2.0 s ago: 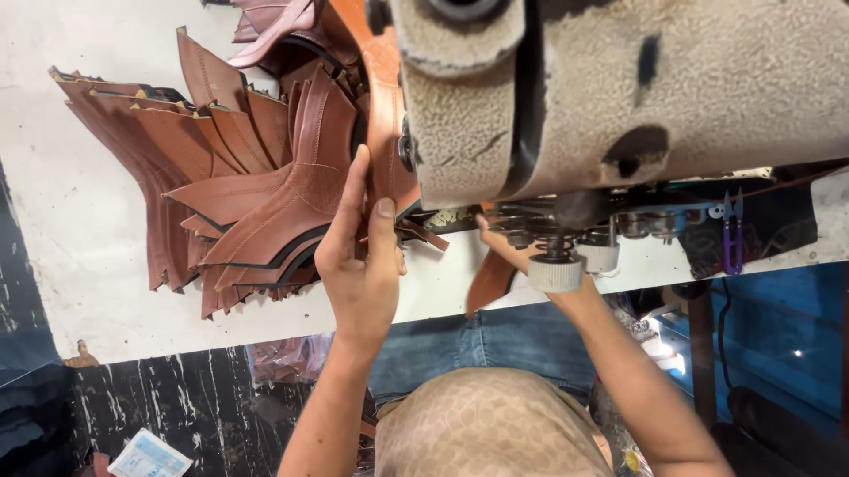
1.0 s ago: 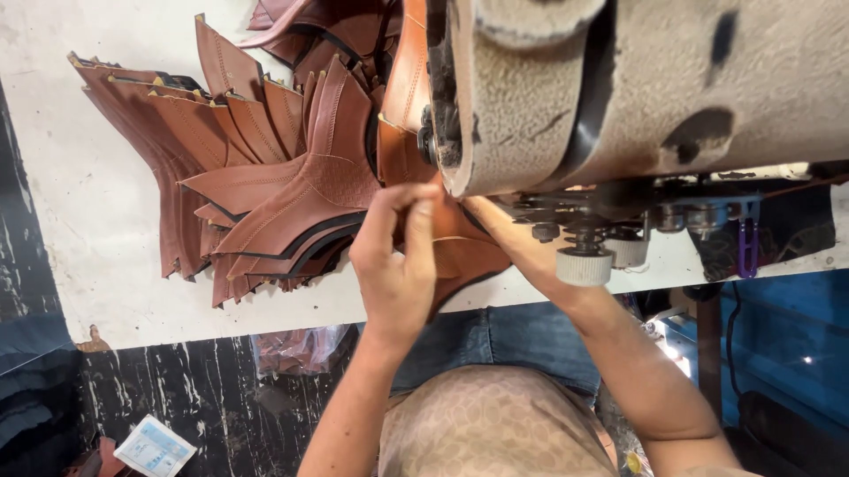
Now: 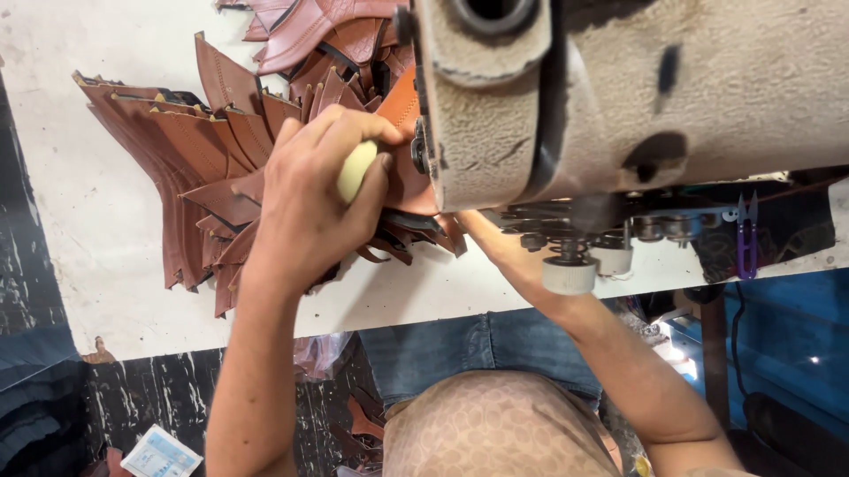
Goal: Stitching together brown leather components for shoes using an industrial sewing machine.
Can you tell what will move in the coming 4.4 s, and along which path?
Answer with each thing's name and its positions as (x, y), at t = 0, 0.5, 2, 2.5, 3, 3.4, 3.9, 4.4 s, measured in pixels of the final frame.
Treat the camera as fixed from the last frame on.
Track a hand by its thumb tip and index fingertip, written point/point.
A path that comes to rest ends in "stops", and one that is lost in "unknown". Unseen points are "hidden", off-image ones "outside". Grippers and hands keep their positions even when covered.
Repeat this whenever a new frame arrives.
brown leather shoe piece: (405, 166) (380, 118) (392, 127) (325, 64) stops
brown leather shoe piece: hidden hidden hidden (513, 274) (445, 252) (416, 220) (406, 203) (406, 173)
left hand: (379, 160)/(385, 139) (367, 146)/(364, 130) (406, 220)/(372, 172) (421, 240)/(410, 212) (419, 232)/(393, 179) (429, 245)/(408, 251) (388, 210)/(379, 181) (398, 143)/(399, 115)
right hand: (474, 206)/(465, 190) (519, 226)/(495, 208) (503, 228)/(494, 192) (523, 244)/(532, 221) (508, 197)/(467, 167) (503, 206)/(474, 171) (504, 200)/(463, 182) (505, 203)/(478, 176)

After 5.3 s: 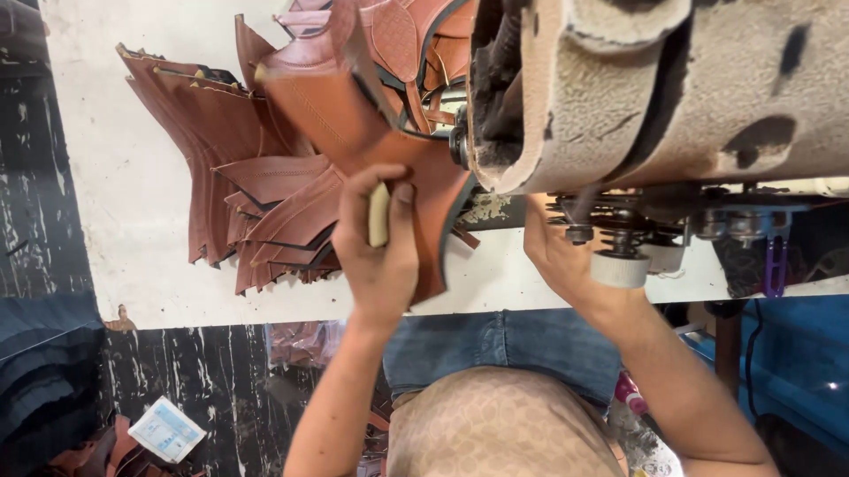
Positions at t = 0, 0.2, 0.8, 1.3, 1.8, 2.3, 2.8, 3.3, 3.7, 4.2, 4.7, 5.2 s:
brown leather shoe piece: (398, 166) (414, 180) (436, 148) (431, 109) (443, 85) (452, 64) (452, 64) hidden hidden hidden hidden hidden
brown leather shoe piece: hidden hidden hidden hidden (598, 296) (488, 262) (460, 211) (448, 205) (442, 163) (417, 115) (436, 195) (441, 146)
left hand: (407, 190)/(399, 175) (426, 207)/(417, 194) (477, 251)/(404, 200) (456, 246)/(411, 192) (437, 211)/(415, 161) (466, 246)/(451, 194) (473, 231)/(456, 228) (424, 215)/(420, 191) (429, 148)/(437, 124) (408, 147)/(407, 131) (454, 230)/(441, 206) (469, 268)/(419, 216)
right hand: (557, 199)/(575, 193) (524, 212)/(522, 186) (527, 217)/(502, 173) (523, 216)/(518, 176) (632, 202)/(616, 182) (514, 217)/(515, 194) (526, 219)/(503, 184) (541, 198)/(502, 173) (505, 226)/(492, 191) (550, 223)/(533, 199) (519, 224)/(503, 197) (524, 232)/(500, 191)

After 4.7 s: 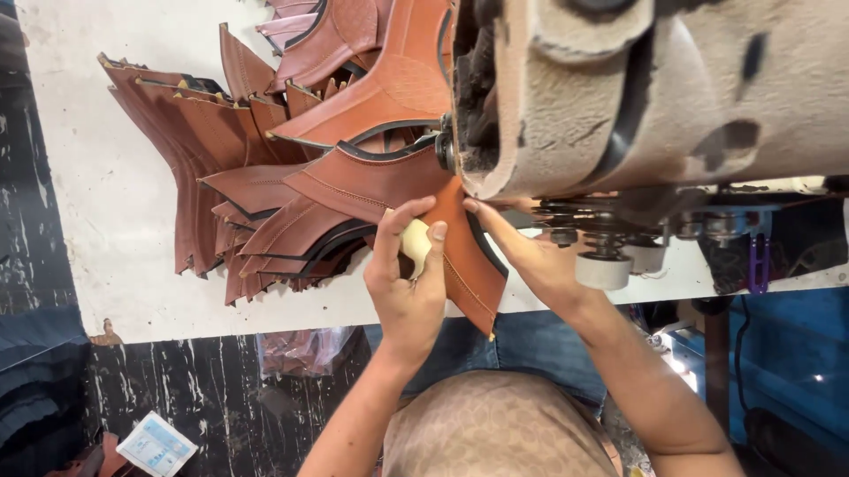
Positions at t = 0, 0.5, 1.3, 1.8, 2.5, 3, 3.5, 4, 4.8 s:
brown leather shoe piece: (422, 192) (425, 143) (419, 92) (434, 70) (434, 70) hidden hidden hidden hidden
brown leather shoe piece: hidden hidden (560, 292) (475, 259) (446, 212) (439, 177) (422, 126) (381, 176) (411, 154)
left hand: (441, 226)/(427, 203) (457, 263)/(405, 214) (412, 188)/(393, 138) (445, 225)/(431, 181) (430, 247)/(423, 242) (398, 173)/(404, 152) (390, 124)/(397, 107) (401, 210)/(396, 203) (460, 276)/(400, 227)
right hand: (506, 220)/(490, 192) (511, 227)/(486, 187) (514, 241)/(533, 209) (497, 219)/(488, 198) (517, 213)/(499, 173) (494, 206)/(483, 196) (523, 222)/(506, 191) (522, 219)/(513, 197) (497, 234)/(479, 200)

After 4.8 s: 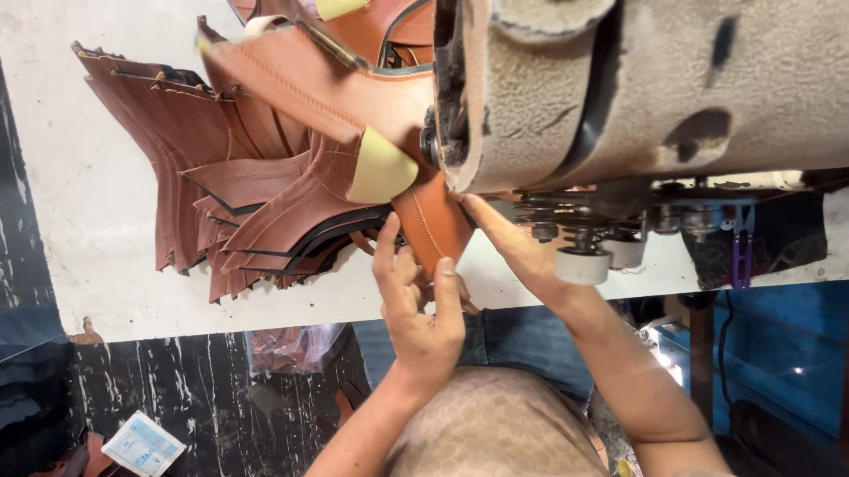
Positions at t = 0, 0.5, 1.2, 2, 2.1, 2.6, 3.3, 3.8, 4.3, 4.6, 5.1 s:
brown leather shoe piece: (398, 139) (401, 92) (404, 50) (404, 50) (404, 50) hidden hidden hidden hidden hidden hidden
brown leather shoe piece: hidden hidden (461, 260) (435, 218) (433, 219) (419, 171) (387, 142) (402, 186) (415, 173) (411, 122) (395, 124)
left hand: (449, 266)/(388, 216) (408, 205)/(372, 142) (433, 232)/(404, 183) (428, 255)/(413, 253) (414, 254)/(403, 239) (383, 166)/(384, 147) (380, 167)/(375, 158) (406, 222)/(400, 219) (465, 282)/(397, 230) (435, 256)/(391, 203) (399, 187)/(370, 124)
right hand: (486, 225)/(468, 190) (580, 193)/(555, 167) (478, 209)/(475, 190) (468, 199)/(458, 182) (468, 198)/(458, 179) (473, 198)/(461, 179) (529, 204)/(534, 188) (459, 203)/(456, 179) (479, 214)/(463, 189) (482, 220)/(464, 187) (476, 201)/(462, 196)

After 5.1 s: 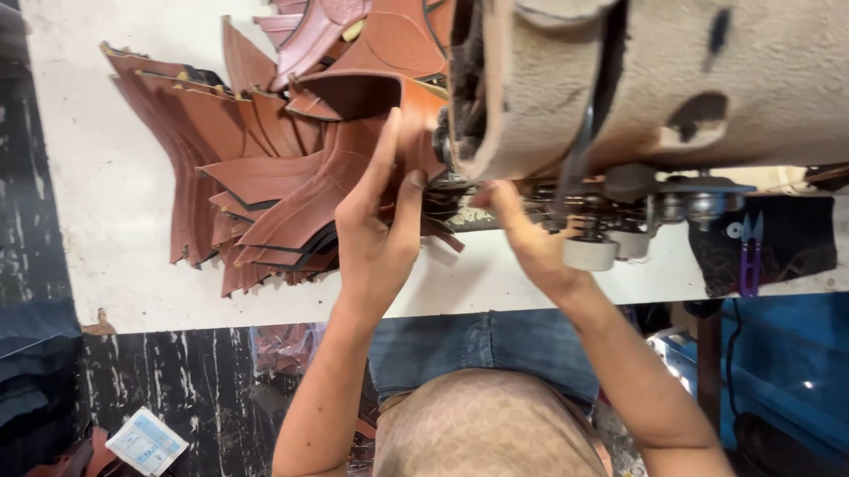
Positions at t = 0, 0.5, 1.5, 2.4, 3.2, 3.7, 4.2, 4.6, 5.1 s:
brown leather shoe piece: (414, 119) (433, 58) (433, 58) (433, 58) (433, 58) (433, 58) (433, 58) (433, 58) hidden
brown leather shoe piece: hidden hidden hidden (677, 194) (564, 303) (488, 277) (456, 245) (443, 209) (435, 166)
bundle of stitched leather pieces: (332, 33) (329, 32) (447, 309) (661, 187) (551, 213) stops
purple thread snips: (749, 260) (749, 260) (749, 260) (771, 245) (752, 253) stops
left hand: (416, 176)/(393, 115) (380, 252)/(288, 194) (446, 343)/(417, 278) (603, 205)/(606, 163) (504, 305)/(490, 290) (453, 250)/(435, 200) (438, 208)/(423, 152) (425, 233)/(421, 206) (402, 167)/(403, 125)
right hand: (488, 197)/(474, 192) (488, 172)/(485, 177) (471, 274)/(473, 235) (781, 265)/(812, 243) (535, 295)/(539, 280) (577, 219)/(588, 198) (513, 209)/(481, 187) (487, 210)/(473, 184) (486, 198)/(477, 200)

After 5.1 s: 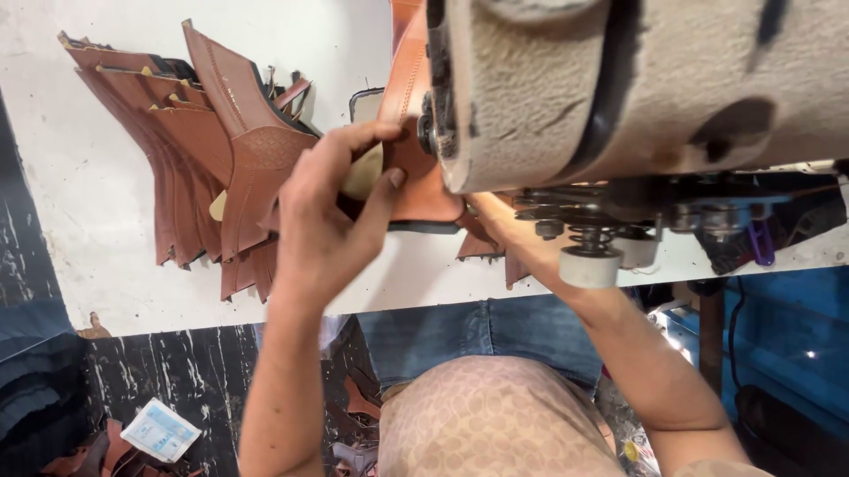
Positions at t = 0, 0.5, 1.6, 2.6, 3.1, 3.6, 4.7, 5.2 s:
brown leather shoe piece: (418, 179) (406, 118) (423, 170) (398, 131) (409, 63) (409, 63) hidden hidden
brown leather shoe piece: hidden hidden hidden hidden (459, 247) (458, 238) (414, 125) (379, 150)
left hand: (387, 172)/(382, 129) (393, 102)/(399, 56) (453, 235)/(382, 199) (422, 207)/(372, 141) (447, 246)/(403, 201) (426, 190)/(421, 155) (414, 105)/(419, 80) (403, 173)/(397, 157)
right hand: (481, 197)/(472, 198) (466, 215)/(456, 206) (536, 182)/(482, 164) (562, 211)/(548, 189) (483, 236)/(490, 194) (533, 170)/(493, 133) (484, 208)/(468, 176) (534, 203)/(528, 169)

